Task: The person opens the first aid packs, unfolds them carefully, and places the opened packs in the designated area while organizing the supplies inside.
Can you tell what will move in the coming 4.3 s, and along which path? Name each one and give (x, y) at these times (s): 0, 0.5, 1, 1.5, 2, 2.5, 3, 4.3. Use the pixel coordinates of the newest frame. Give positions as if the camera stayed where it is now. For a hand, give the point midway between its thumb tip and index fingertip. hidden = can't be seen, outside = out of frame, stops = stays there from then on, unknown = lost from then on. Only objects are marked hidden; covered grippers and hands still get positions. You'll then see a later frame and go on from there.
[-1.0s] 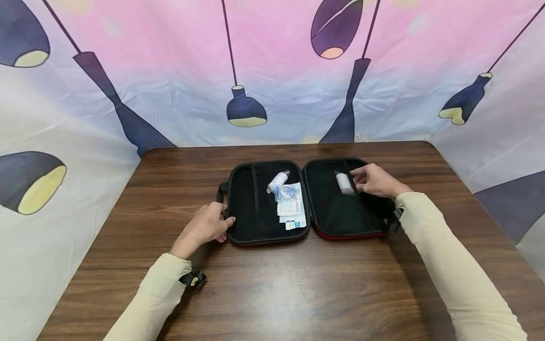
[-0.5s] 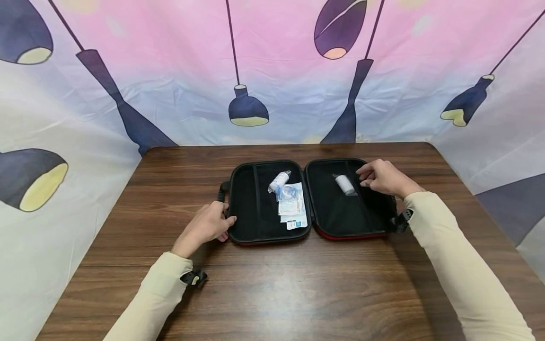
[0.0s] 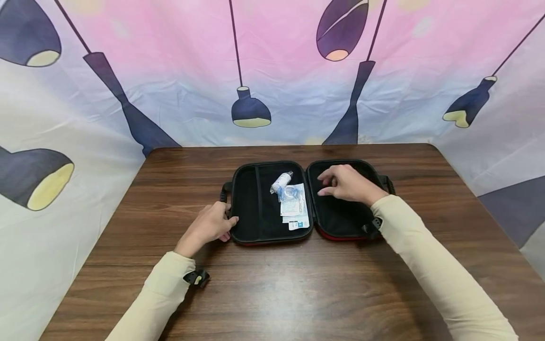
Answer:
tape roll in blue wrapper: (290, 193) (289, 193) (290, 194) (296, 186) (345, 182) (372, 189) (366, 193) (349, 197)
right hand: (313, 186) (284, 194) (283, 193) (293, 188) (343, 184) (372, 192) (363, 196) (359, 190)

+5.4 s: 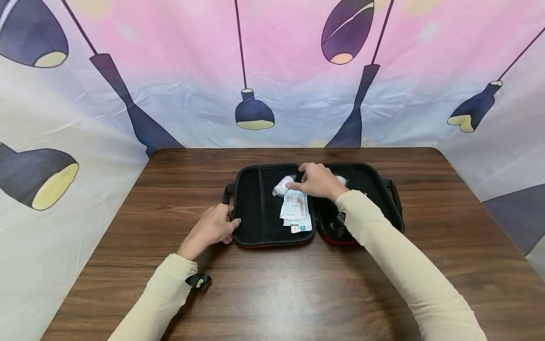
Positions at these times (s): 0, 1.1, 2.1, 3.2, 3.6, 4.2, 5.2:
printed white wrapped bandage roll: (284, 186) (314, 177) (368, 188) (363, 186) (356, 188) (350, 188) (350, 188)
left hand: (229, 214) (230, 214) (228, 211) (229, 211) (229, 211) (229, 211) (268, 202)
right hand: (287, 178) (309, 176) (368, 183) (358, 185) (356, 185) (356, 188) (381, 195)

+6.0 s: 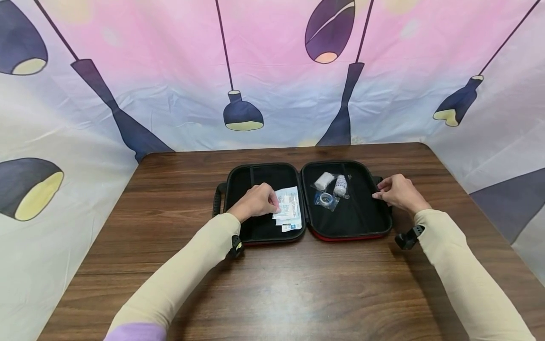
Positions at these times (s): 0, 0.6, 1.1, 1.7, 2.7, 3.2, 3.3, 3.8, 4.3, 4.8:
small white square packet: (281, 211) (281, 212) (279, 209) (241, 185) (257, 192) (260, 192) stops
left hand: (272, 210) (272, 209) (267, 203) (225, 178) (239, 185) (241, 183) (242, 182) (263, 188) (272, 195) (270, 196)

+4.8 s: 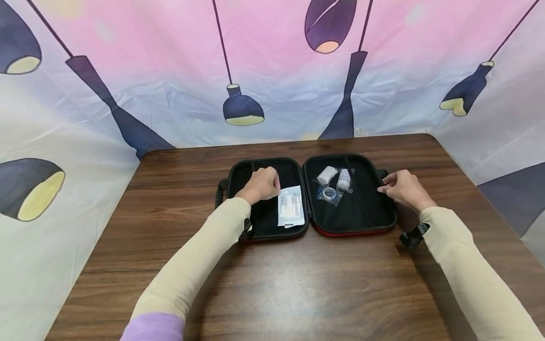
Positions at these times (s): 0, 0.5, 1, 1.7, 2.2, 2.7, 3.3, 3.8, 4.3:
large white and pale blue dressing packet: (290, 206) (285, 199) (248, 192) (243, 204) (261, 212) stops
small white wipe packet with blue label: (291, 225) (291, 225) (291, 225) (291, 225) (291, 225) (291, 225) (286, 209) (250, 186) (239, 183)
left hand: (272, 192) (267, 178) (230, 171) (222, 185) (242, 192) (268, 199) (277, 208) (237, 184) (226, 178)

